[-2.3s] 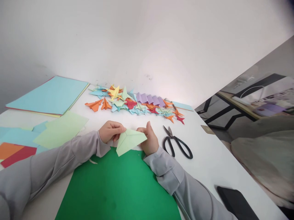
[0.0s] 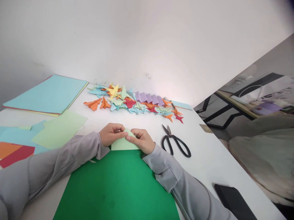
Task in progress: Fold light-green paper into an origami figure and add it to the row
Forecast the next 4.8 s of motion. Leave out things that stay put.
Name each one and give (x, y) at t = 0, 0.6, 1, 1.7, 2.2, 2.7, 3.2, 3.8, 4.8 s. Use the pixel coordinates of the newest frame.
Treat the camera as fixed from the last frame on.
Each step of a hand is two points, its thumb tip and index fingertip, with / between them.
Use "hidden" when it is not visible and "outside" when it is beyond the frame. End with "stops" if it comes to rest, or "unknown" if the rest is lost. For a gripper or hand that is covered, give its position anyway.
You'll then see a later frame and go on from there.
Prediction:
light-green folded origami paper: (124, 142) (128, 141) (130, 141) (130, 139) (129, 141) (128, 145) (129, 143) (127, 142) (122, 143)
left hand: (130, 133)/(124, 136) (130, 136)/(120, 140) (129, 133)/(121, 143) (129, 131)/(118, 142) (130, 134)/(121, 140) (131, 141)/(118, 140) (130, 138)/(117, 140) (129, 135)/(117, 137) (129, 130)/(120, 134)
right hand: (126, 138)/(131, 141) (128, 133)/(132, 139) (130, 130)/(132, 137) (131, 129)/(132, 135) (129, 131)/(129, 137) (126, 137)/(128, 142) (128, 133)/(128, 139) (130, 130)/(132, 139) (127, 132)/(133, 144)

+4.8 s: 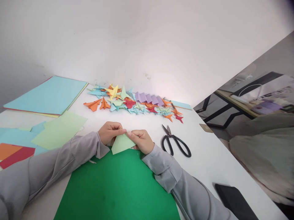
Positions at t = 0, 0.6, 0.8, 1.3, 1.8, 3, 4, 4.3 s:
light-green folded origami paper: (122, 144) (123, 137) (123, 134) (124, 139) (125, 139) stops
left hand: (129, 130)/(120, 135) (125, 125)/(122, 128) (125, 127)/(125, 125) (127, 131)/(129, 127) (127, 133)/(129, 127) (127, 135)/(127, 129) stops
right hand: (127, 132)/(133, 144) (132, 127)/(132, 142) (131, 128)/(130, 137) (128, 132)/(132, 141) (129, 133)/(131, 141) (128, 133)/(129, 134) (127, 134)/(128, 138) (127, 134)/(128, 139)

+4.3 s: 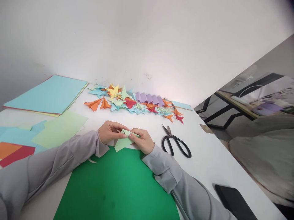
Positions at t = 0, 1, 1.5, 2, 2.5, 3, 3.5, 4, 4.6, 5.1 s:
left hand: (128, 137)/(129, 131) (128, 138)/(130, 133) (128, 137)/(130, 133) (129, 137)/(130, 134) (128, 134)/(128, 132) (129, 126)/(127, 125) (129, 128)/(129, 126) (130, 131)/(130, 128) stops
right hand: (127, 134)/(129, 139) (127, 136)/(131, 142) (127, 136)/(131, 142) (127, 135)/(131, 142) (124, 134)/(127, 138) (124, 126)/(126, 131) (127, 128)/(127, 123) stops

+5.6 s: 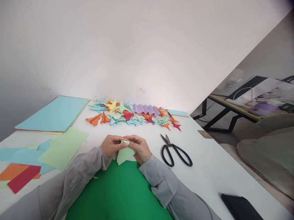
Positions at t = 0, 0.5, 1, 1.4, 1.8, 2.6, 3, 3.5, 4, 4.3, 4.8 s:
light-green folded origami paper: (124, 153) (126, 149) (125, 148) (124, 148) (124, 147) (124, 148) stops
left hand: (129, 144)/(130, 141) (126, 139)/(127, 136) (126, 138)/(126, 137) (126, 138)/(125, 136) (125, 137)/(124, 136) (125, 140)/(125, 138) (125, 138)/(123, 139) (125, 138)/(124, 140) stops

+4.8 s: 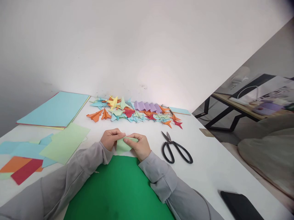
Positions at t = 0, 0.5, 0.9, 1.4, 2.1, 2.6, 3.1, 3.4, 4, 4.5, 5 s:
light-green folded origami paper: (123, 145) (124, 144) (124, 145) (123, 146) (122, 153) (123, 157) (122, 156) (121, 155) (121, 155) (120, 151) (125, 148)
left hand: (126, 133)/(123, 137) (125, 132)/(120, 139) (126, 133)/(121, 139) (126, 134)/(121, 138) (128, 138)/(121, 143) (129, 141)/(121, 145) (128, 141)/(120, 144) (129, 139)/(121, 143) (130, 139)/(120, 143) (128, 135)/(119, 140) (127, 133)/(120, 139)
right hand: (123, 141)/(125, 139) (125, 139)/(127, 138) (127, 136)/(128, 138) (134, 130)/(130, 141) (123, 145)/(127, 151) (121, 147)/(123, 153) (124, 140)/(132, 151) (121, 145)/(132, 152) (121, 148)/(131, 153) (121, 145)/(130, 152) (125, 139)/(129, 140)

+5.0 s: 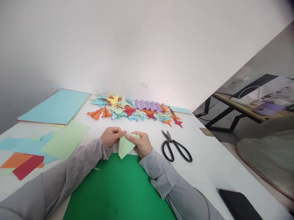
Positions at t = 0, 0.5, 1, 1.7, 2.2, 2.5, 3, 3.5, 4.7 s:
light-green folded origami paper: (126, 145) (130, 144) (130, 131) (128, 126) (134, 131) (133, 131) (133, 132) (131, 129) (132, 131)
left hand: (127, 131)/(121, 137) (128, 133)/(128, 136) (125, 130)/(124, 130) (125, 130)/(118, 131) (135, 141)/(129, 141) (133, 142)/(131, 145) (137, 145)/(133, 152) (134, 139)/(129, 146) (127, 129)/(123, 136)
right hand: (126, 137)/(129, 138) (130, 133)/(134, 136) (133, 130)/(132, 130) (133, 130)/(133, 128) (127, 135)/(127, 132) (126, 137)/(126, 132) (126, 137)/(127, 137) (131, 130)/(130, 141) (126, 136)/(130, 129)

